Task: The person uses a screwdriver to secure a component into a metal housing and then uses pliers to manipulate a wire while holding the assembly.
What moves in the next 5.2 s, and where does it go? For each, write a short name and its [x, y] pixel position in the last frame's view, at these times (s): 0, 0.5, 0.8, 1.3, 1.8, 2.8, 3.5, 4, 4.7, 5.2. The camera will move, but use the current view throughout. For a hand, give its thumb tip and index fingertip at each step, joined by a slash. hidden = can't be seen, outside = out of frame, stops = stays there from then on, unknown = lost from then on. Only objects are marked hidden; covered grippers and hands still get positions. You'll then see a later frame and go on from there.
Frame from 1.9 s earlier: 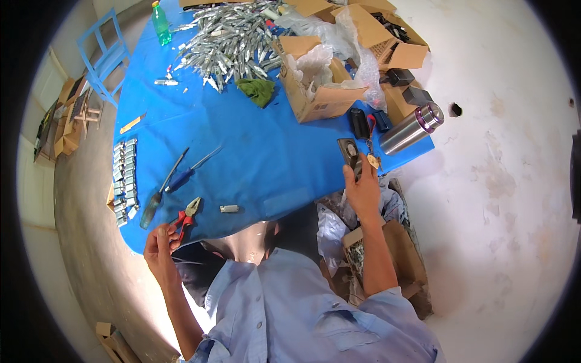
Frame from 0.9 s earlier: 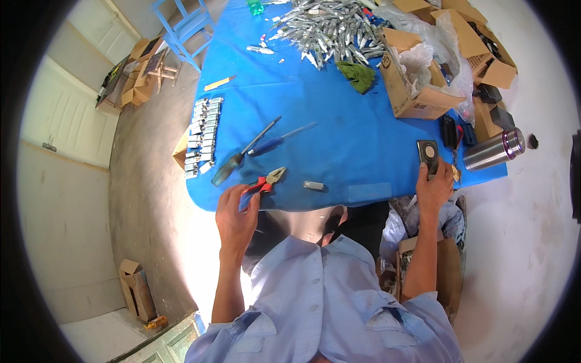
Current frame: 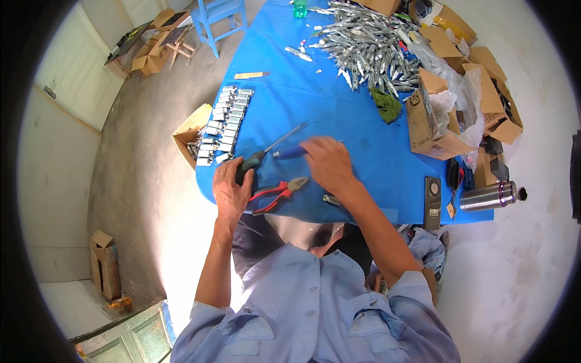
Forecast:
blue-handled screwdriver: [300, 152] [314, 142] [359, 152] [371, 163] stops
green-handled screwdriver: [262, 154] [264, 155] [262, 154] [300, 167] [410, 144] [373, 150] [372, 148] [369, 153] [397, 164] [382, 169]
left hand: [249, 172]/[240, 159] [251, 173]/[243, 160] [248, 173]/[240, 160] [284, 183]/[277, 162] [286, 207]/[282, 186] [299, 215]/[299, 203] [303, 217]/[302, 206] [320, 211]/[316, 201] [322, 201]/[322, 192] [320, 202]/[318, 192]
right hand: [309, 155]/[303, 147] [319, 147]/[310, 140] [361, 155]/[356, 145] [331, 172]/[330, 140] [394, 145]/[397, 134] [355, 154]/[359, 147] [353, 154]/[357, 147] [352, 156]/[353, 149] [383, 163]/[387, 155] [365, 171]/[368, 163]

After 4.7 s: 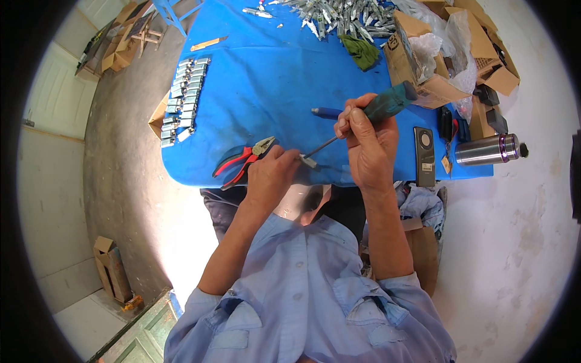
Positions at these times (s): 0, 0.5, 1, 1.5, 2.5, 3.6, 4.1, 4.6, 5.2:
green-handled screwdriver: [373, 112] [355, 119] [345, 124] [335, 151] [309, 149] [263, 181] [254, 165] [260, 142] [287, 121]
small silver metal housing: [308, 161] [307, 162] [307, 160] hidden hidden [314, 150] [313, 148] [315, 148] [317, 146]
left hand: [296, 164]/[295, 154] [295, 165]/[291, 154] [297, 164]/[291, 157] [297, 163]/[294, 156] [256, 174]/[244, 155] [263, 198]/[239, 181] [253, 171]/[225, 162] [264, 140]/[233, 135] [319, 120]/[292, 112]
right hand: [354, 111]/[358, 102] [331, 123]/[334, 113] [316, 133]/[319, 124] [303, 159]/[309, 147] [282, 165]/[286, 147] [301, 162]/[311, 160] [303, 166]/[312, 163] [304, 165]/[310, 162] [302, 162]/[309, 157]

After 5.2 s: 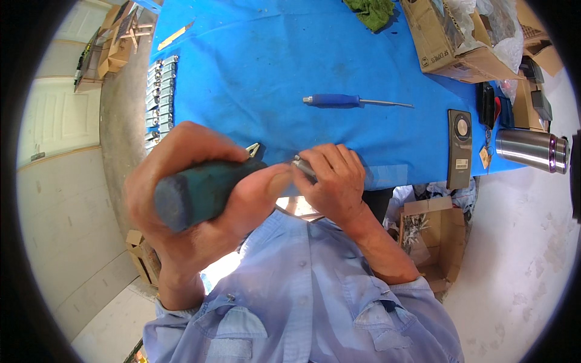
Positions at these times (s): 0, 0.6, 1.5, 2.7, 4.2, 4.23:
green-handled screwdriver: [221, 184] [289, 135] [290, 119] [297, 99] [285, 121] [286, 121]
left hand: [273, 170]/[235, 156] [335, 120]/[293, 139] [350, 141]/[273, 142] [300, 172]/[292, 167] stops
right hand: [300, 165]/[307, 161] [299, 163]/[305, 163] [273, 179]/[273, 140] [269, 128]/[279, 90] [263, 152]/[267, 121] [263, 151]/[268, 120]

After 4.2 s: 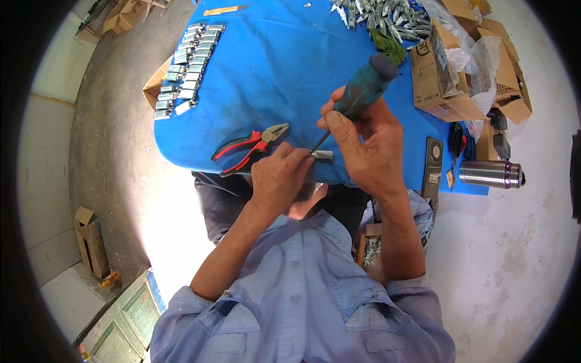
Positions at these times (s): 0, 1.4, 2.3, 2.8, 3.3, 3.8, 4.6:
green-handled screwdriver: [352, 102] [370, 110] [346, 107] [343, 108] [347, 111] [354, 113] [409, 161]
red and black pliers: [258, 142] hidden [253, 150] [361, 115] hidden outside [237, 126]
small silver metal housing: [322, 154] [328, 173] stops
left hand: [309, 160]/[305, 156] [360, 108]/[374, 75] [242, 175]/[232, 146] [297, 165]/[302, 73] unknown
right hand: [327, 118]/[334, 98] [318, 104]/[333, 94] [311, 96]/[328, 102] [312, 92]/[330, 99] [315, 97]/[331, 99] [323, 95]/[337, 99] [396, 138]/[398, 145]

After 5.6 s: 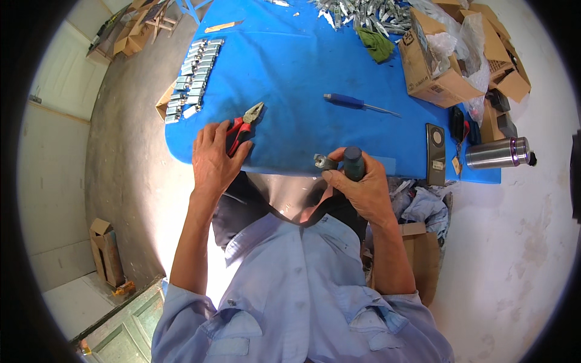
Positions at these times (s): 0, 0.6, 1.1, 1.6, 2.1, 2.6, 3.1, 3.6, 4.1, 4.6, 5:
green-handled screwdriver: [354, 168] [358, 174] [351, 180] [348, 179] [345, 177] [343, 176] [389, 175] [391, 179] [391, 180] [388, 172] [384, 169]
small silver metal housing: [325, 162] [323, 166] [318, 172] [317, 173] [315, 174] [312, 170] [205, 158] [184, 154] [173, 134] stops
left hand: [246, 144]/[228, 123] [293, 175]/[286, 157] [308, 181]/[306, 170] [307, 182]/[307, 172] [310, 184]/[306, 173] [309, 182]/[307, 169] [204, 159]/[205, 154] [181, 155]/[177, 149] [167, 132]/[166, 128] [167, 128]/[165, 127] [180, 135]/[165, 125]
right hand: [327, 174]/[331, 163] [320, 178]/[330, 162] [310, 185]/[324, 168] [307, 186]/[320, 171] [306, 186]/[313, 169] [306, 184]/[314, 167] [392, 152]/[390, 152] [405, 159]/[401, 159] [406, 159]/[403, 158] [405, 152]/[403, 151] [401, 149]/[398, 147]

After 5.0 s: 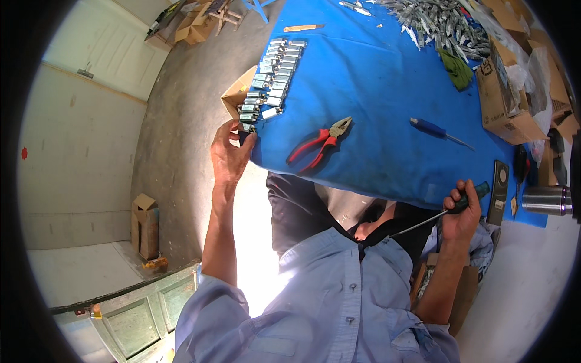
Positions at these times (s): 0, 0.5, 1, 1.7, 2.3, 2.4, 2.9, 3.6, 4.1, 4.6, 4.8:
green-handled screwdriver: [458, 205] [456, 204] [454, 206] [509, 201] [495, 148] [490, 163] stops
left hand: [253, 134]/[238, 121] [253, 132]/[238, 120] [249, 134]/[231, 122] [321, 161]/[321, 147] [365, 166]/[367, 153] [366, 167]/[368, 154] [372, 170]/[373, 158] stops
right hand: [470, 183]/[468, 181] [466, 181]/[465, 180] [463, 178]/[460, 179] [486, 184]/[483, 175] [476, 146]/[489, 140] [472, 150]/[486, 141] [428, 171]/[434, 163] [434, 170]/[438, 165] stops

